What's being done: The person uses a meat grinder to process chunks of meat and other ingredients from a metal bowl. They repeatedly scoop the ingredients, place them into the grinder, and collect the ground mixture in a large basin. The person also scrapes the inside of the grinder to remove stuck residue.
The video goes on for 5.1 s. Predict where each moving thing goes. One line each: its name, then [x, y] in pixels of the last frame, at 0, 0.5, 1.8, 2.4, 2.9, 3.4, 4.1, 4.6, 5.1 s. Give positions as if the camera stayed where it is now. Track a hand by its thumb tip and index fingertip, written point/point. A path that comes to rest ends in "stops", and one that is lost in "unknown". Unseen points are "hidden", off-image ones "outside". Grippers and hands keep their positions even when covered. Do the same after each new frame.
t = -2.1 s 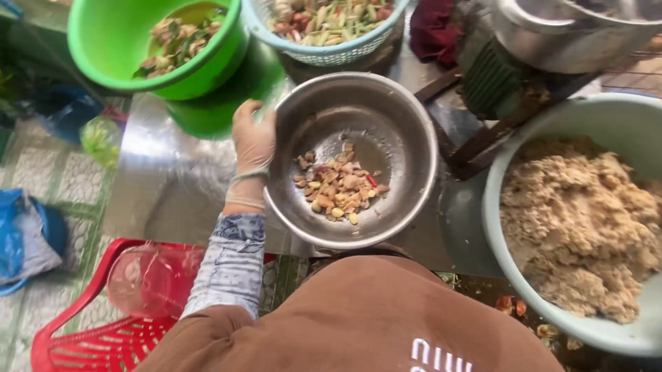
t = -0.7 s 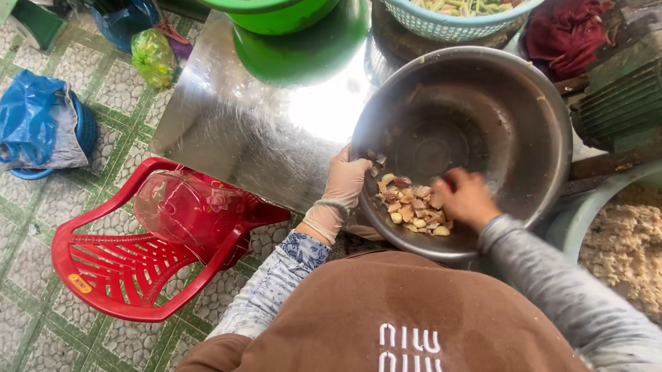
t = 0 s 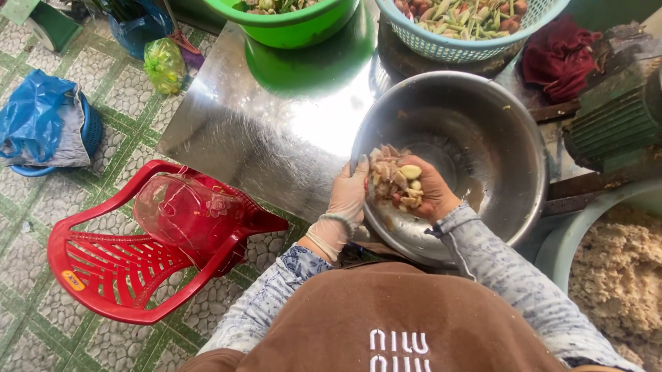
chopped meat chunks with garlic and chili: [395, 180] [442, 166] [405, 174] [405, 174] [398, 180] [419, 219] [432, 234] [399, 210] [404, 201]
left hand: [362, 157]/[374, 158] [363, 166]/[367, 162] [366, 166]/[368, 161] [370, 165]/[373, 157] [373, 168]/[373, 158] [373, 161]/[375, 157] stops
right hand: [399, 159]/[385, 164] [460, 140]/[443, 140] outside [611, 172]/[623, 161] [398, 137]/[407, 123] [379, 173]/[378, 159] [426, 225]/[426, 209] [385, 214]/[384, 213] [399, 176]/[393, 181]

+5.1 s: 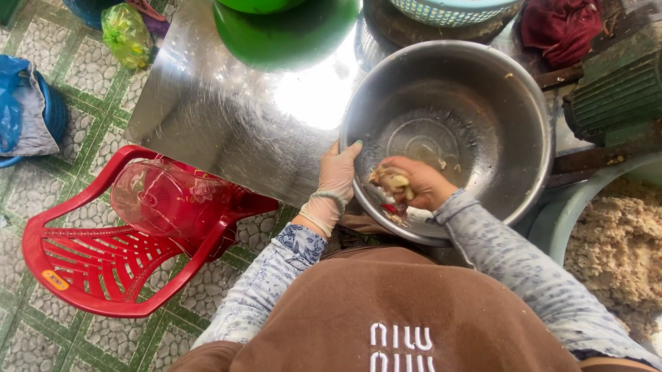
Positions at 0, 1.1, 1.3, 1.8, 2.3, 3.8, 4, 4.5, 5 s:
large stainless steel bowl: [447, 143] [444, 144] [444, 146] [444, 143] [446, 142] [438, 142] [445, 137] [430, 148] [431, 122]
chopped meat chunks with garlic and chili: [392, 186] [402, 186] [402, 186] [432, 207] [371, 196] hidden hidden outside outside
left hand: [358, 143]/[358, 132] [353, 143]/[353, 133] [353, 145]/[353, 135] [353, 144]/[353, 133] [353, 144]/[353, 134] [351, 153]/[349, 136] [354, 150]/[353, 133] [339, 155]/[339, 139] [320, 155]/[319, 143]

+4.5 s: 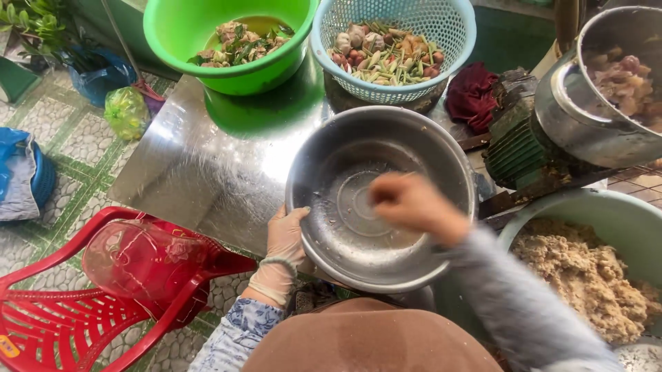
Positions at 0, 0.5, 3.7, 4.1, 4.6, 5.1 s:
large stainless steel bowl: [381, 198] [366, 173] [432, 370] [329, 227] [216, 150] [218, 126]
round aluminum lid: [639, 360] [639, 360] [639, 360] [639, 360] [661, 323] [659, 212]
left hand: [305, 207]/[305, 194] [283, 205]/[283, 196] [372, 340]/[374, 348] [250, 259]/[252, 262] [240, 212]/[237, 206] [272, 166]/[282, 182]

